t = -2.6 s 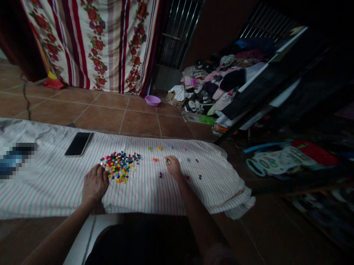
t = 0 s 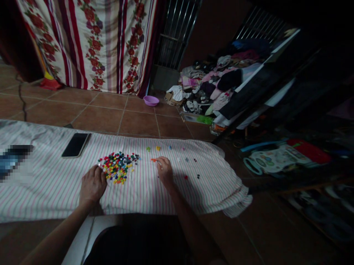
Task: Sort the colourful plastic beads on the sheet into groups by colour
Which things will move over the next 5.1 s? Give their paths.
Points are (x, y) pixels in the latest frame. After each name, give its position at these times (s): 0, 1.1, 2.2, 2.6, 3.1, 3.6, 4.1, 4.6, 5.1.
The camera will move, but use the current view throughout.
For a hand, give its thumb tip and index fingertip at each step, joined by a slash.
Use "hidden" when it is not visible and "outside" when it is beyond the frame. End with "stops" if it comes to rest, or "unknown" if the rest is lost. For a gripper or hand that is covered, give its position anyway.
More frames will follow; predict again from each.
white bead: hidden hidden hidden (117, 174) (149, 167) (178, 161) stops
right hand: (159, 163)/(155, 160) (118, 177)/(116, 176) (113, 177)/(112, 177) (119, 176)/(116, 175) (152, 169)/(148, 168) (179, 164)/(177, 159) (181, 162)/(180, 157) (178, 162)/(175, 158) (178, 163)/(174, 158)

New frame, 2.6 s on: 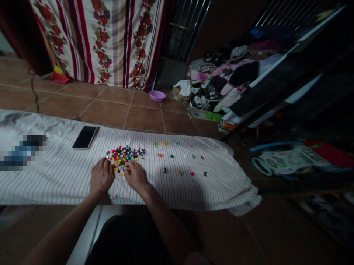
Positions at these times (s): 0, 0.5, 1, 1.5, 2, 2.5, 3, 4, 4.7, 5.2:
white bead: (125, 168) (156, 163) (185, 158) (186, 156) (184, 156) (184, 156) hidden hidden hidden hidden
right hand: (127, 170)/(124, 168) (159, 165)/(154, 163) (186, 161)/(184, 156) (187, 159)/(187, 154) (184, 159)/(181, 155) (185, 159)/(181, 154) (185, 158)/(182, 153) (135, 171)/(131, 170) (136, 171)/(133, 169) (137, 171)/(134, 168)

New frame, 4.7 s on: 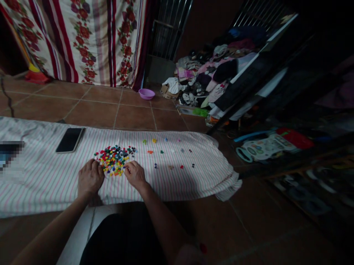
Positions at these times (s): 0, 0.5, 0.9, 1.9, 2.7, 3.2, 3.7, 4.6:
dark blue bead: (124, 167) (126, 166) (147, 165) (154, 167) hidden hidden (153, 167) (153, 167)
right hand: (127, 169)/(123, 167) (127, 169)/(124, 167) (148, 168)/(146, 165) (155, 167)/(152, 164) (152, 166)/(150, 166) (154, 166)/(150, 164) (158, 166)/(154, 160) (156, 165)/(154, 160)

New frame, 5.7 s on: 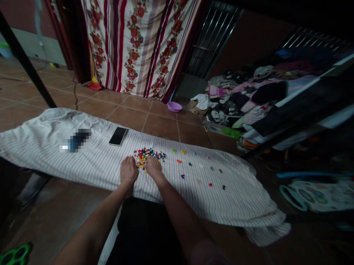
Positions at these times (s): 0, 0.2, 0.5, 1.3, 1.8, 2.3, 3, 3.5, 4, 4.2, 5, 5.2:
pink bead: hidden hidden (146, 161) (193, 163) (211, 161) (209, 158) (207, 158) (207, 159) (208, 158) hidden hidden hidden
right hand: (145, 165)/(146, 163) (146, 164)/(145, 164) (148, 161)/(147, 162) (195, 165)/(192, 162) (212, 163)/(209, 161) (210, 160)/(207, 159) (207, 159)/(203, 158) (208, 160)/(204, 158) (210, 159)/(206, 156) (209, 157)/(205, 154) (146, 164)/(144, 165) (138, 165)/(138, 166)

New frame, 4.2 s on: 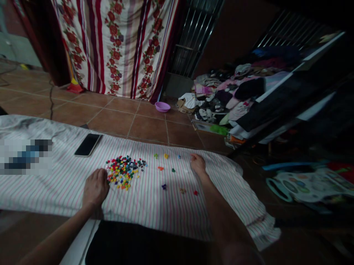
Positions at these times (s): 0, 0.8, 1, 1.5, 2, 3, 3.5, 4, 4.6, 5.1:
pink bead: hidden hidden hidden hidden hidden (143, 169) (177, 167) (196, 163) (193, 161) hidden
right hand: (193, 159)/(189, 156) (119, 176)/(117, 177) (109, 178)/(110, 179) (109, 177)/(109, 177) (107, 177)/(107, 177) (143, 171)/(143, 170) (177, 167)/(175, 166) (197, 165)/(195, 164) (195, 163)/(194, 162) (191, 160)/(188, 159)

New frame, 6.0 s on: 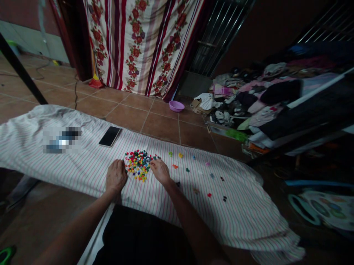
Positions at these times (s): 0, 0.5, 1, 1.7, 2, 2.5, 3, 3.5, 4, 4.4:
light blue bead: hidden hidden hidden (143, 165) (146, 164) (151, 164) (177, 163) (196, 158) (194, 158) (193, 157)
right hand: (152, 165)/(149, 165) (148, 167)/(147, 165) (147, 167)/(146, 166) (143, 167)/(141, 166) (147, 166)/(145, 163) (152, 166)/(149, 163) (179, 163)/(176, 160) (198, 160)/(195, 158) (196, 161)/(193, 157) (192, 160)/(191, 157)

